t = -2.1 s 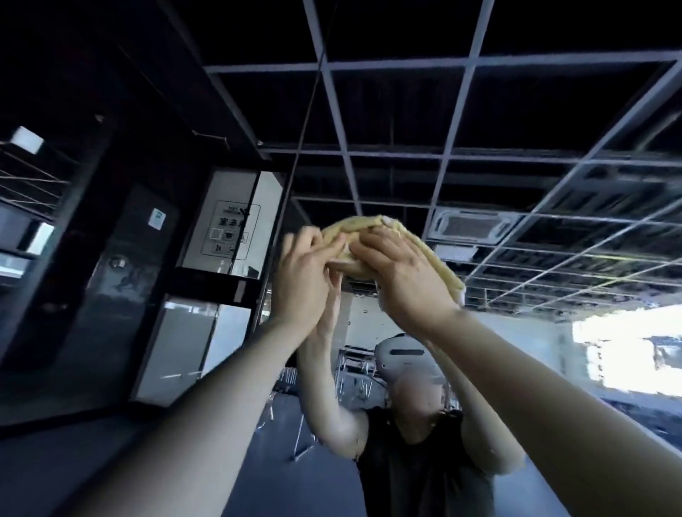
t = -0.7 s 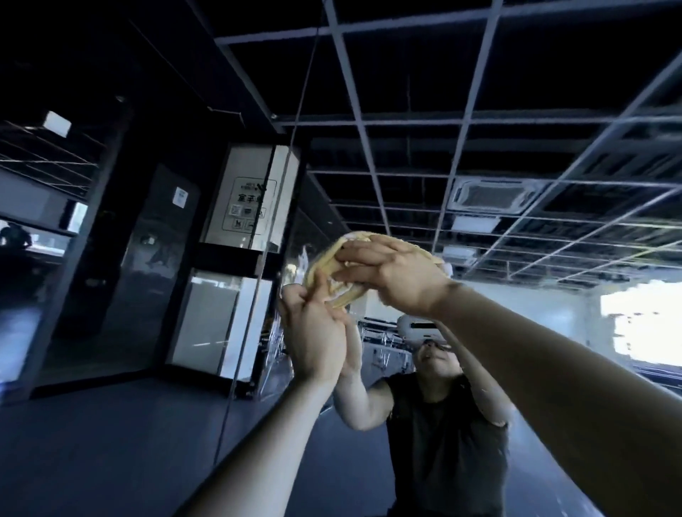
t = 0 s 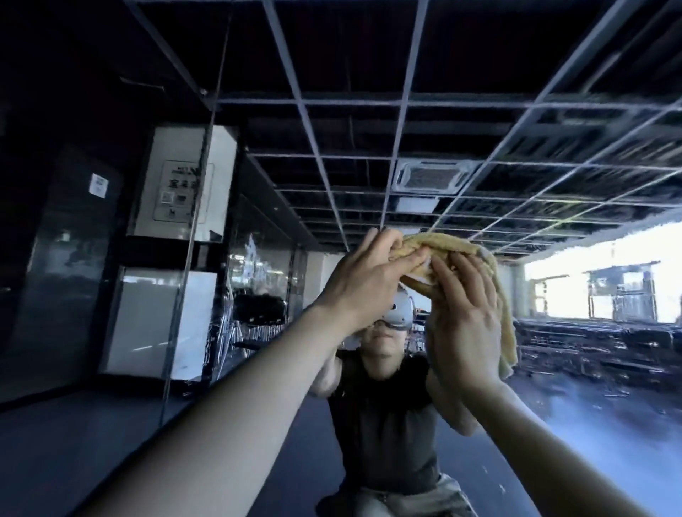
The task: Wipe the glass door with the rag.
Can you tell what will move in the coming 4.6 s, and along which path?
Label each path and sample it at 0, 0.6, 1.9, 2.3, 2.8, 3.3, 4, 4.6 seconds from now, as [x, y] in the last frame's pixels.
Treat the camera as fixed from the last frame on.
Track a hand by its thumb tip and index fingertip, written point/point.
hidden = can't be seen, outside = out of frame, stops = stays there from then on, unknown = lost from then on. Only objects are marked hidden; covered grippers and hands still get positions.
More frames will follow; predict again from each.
yellow rag: [453, 261] [260, 263] [356, 330] [382, 336] [413, 285] [545, 274] [616, 327] [658, 361]
left hand: [415, 260]/[427, 248] [201, 288]/[217, 261] [332, 389]/[318, 355] [312, 362]/[324, 334] [271, 357]/[285, 328] [460, 345]/[449, 313] [488, 348]/[473, 306] [507, 362]/[475, 312]
right hand: [439, 311]/[439, 258] [251, 294]/[237, 272] [375, 359]/[331, 346] [340, 389]/[318, 342] [410, 322]/[384, 284] [549, 313]/[533, 268] [594, 365]/[595, 323] [641, 397]/[657, 349]

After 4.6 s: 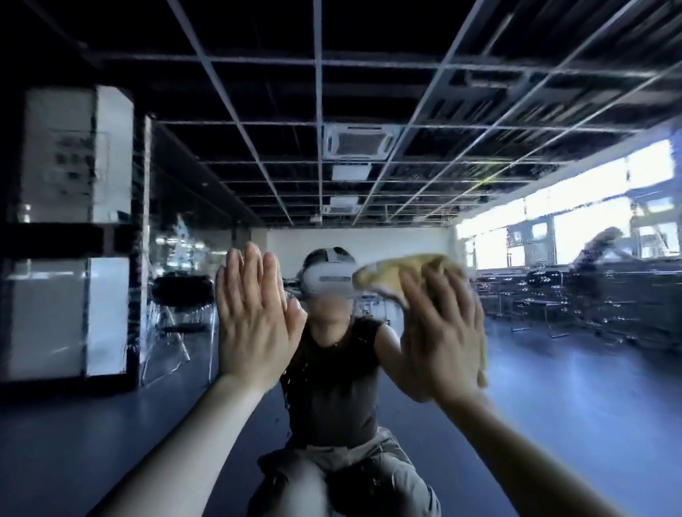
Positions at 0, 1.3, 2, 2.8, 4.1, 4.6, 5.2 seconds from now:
yellow rag: [416, 279] [581, 257] [618, 249] outside [512, 284] [379, 282] [290, 290]
left hand: [287, 297]/[260, 253] [524, 269]/[505, 230] [532, 269]/[514, 228] [541, 295]/[545, 250] [457, 298]/[498, 255] [325, 250]/[341, 236] [219, 298]/[222, 277]
right hand: [408, 313]/[410, 269] [576, 273]/[557, 255] [600, 283]/[606, 245] outside [473, 318]/[526, 263] [359, 309]/[360, 265] [272, 312]/[250, 288]

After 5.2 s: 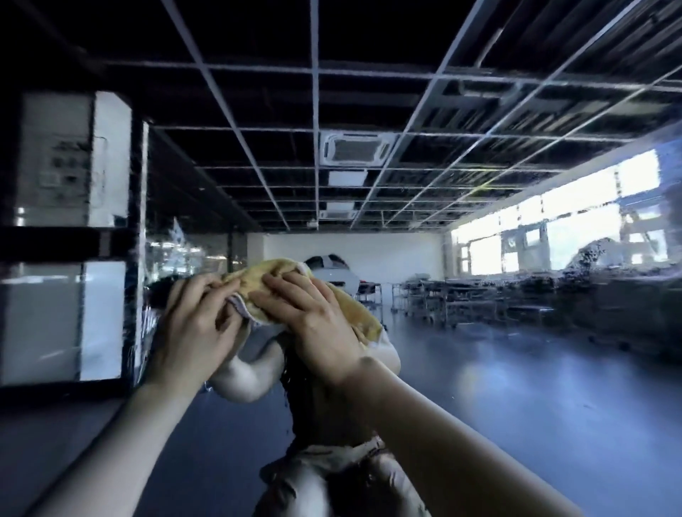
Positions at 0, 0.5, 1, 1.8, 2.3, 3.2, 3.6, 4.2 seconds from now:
yellow rag: [293, 293] [408, 343] [498, 334] [669, 386] outside outside outside outside
left hand: [227, 299]/[229, 281] [359, 371]/[345, 368] [471, 342]/[456, 331] [635, 385]/[657, 365] [612, 390]/[623, 363] outside [668, 433]/[664, 418] [559, 425]/[582, 408]
right hand: [276, 313]/[256, 291] [398, 353]/[376, 355] [510, 357]/[492, 336] [609, 402]/[636, 375] outside outside outside [655, 414]/[660, 392]

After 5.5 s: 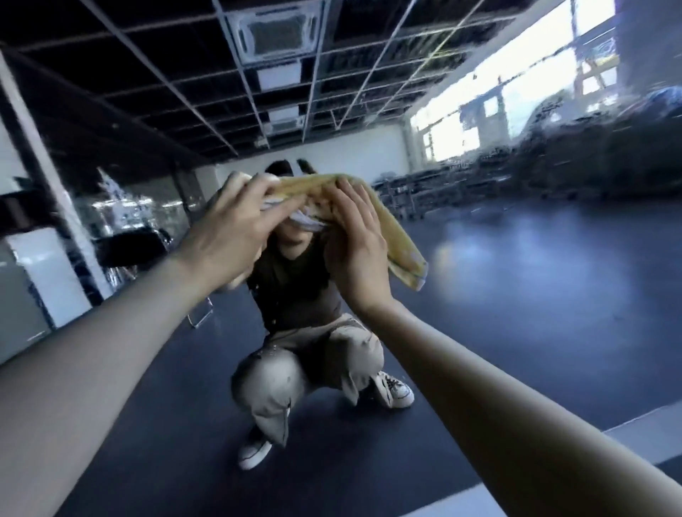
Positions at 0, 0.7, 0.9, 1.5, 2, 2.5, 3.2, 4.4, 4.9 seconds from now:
yellow rag: [346, 208] [205, 232] [192, 270] [120, 268] outside outside outside outside [81, 456]
left hand: [256, 219]/[292, 192] [158, 253]/[150, 239] [132, 308]/[138, 279] outside outside outside outside outside unknown
right hand: [330, 226]/[327, 191] [204, 256]/[177, 222] [183, 305]/[150, 272] [89, 297]/[60, 286] outside outside outside outside outside/[37, 510]

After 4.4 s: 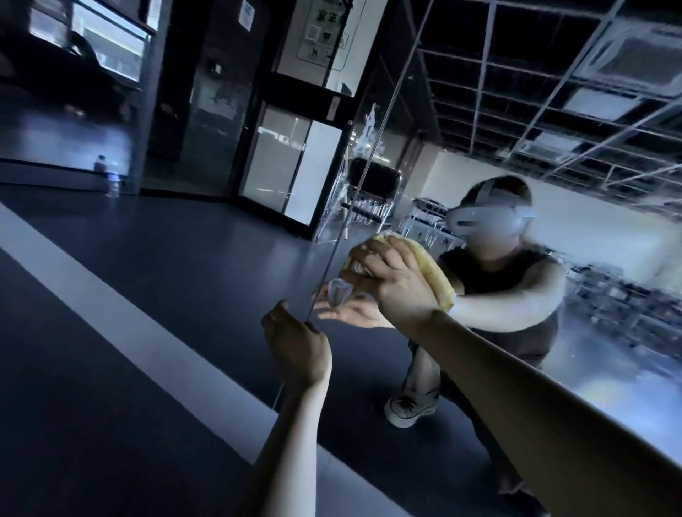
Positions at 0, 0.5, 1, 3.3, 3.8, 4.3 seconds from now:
yellow rag: [400, 267] [426, 342] [357, 320] hidden hidden [483, 337]
right hand: [341, 306]/[350, 275] [386, 362]/[373, 348] [332, 336]/[315, 338] unknown

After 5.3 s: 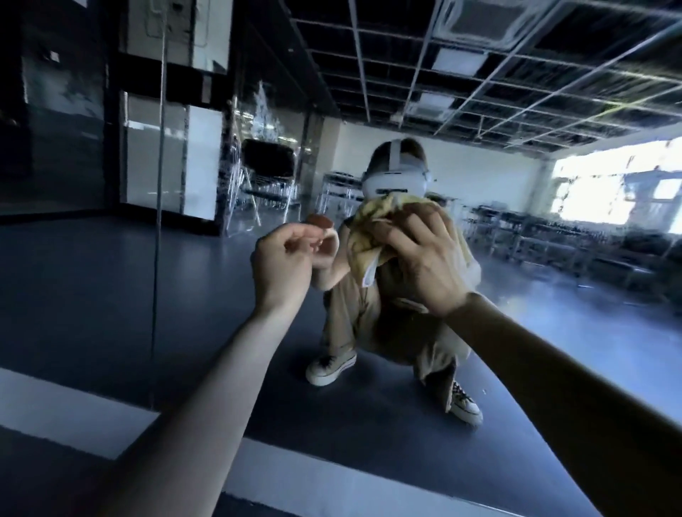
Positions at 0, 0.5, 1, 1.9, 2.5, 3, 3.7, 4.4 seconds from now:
yellow rag: [400, 235] [466, 214] [455, 333] [543, 321] [620, 281] [580, 393] outside outside
left hand: [303, 244]/[322, 237] [366, 276]/[394, 265] [411, 316]/[431, 307] [546, 344]/[536, 309] [620, 290]/[631, 235] [564, 429]/[628, 427] outside outside
right hand: [388, 242]/[376, 216] [476, 230]/[469, 206] [458, 355]/[458, 333] [546, 353]/[566, 328] outside outside outside outside

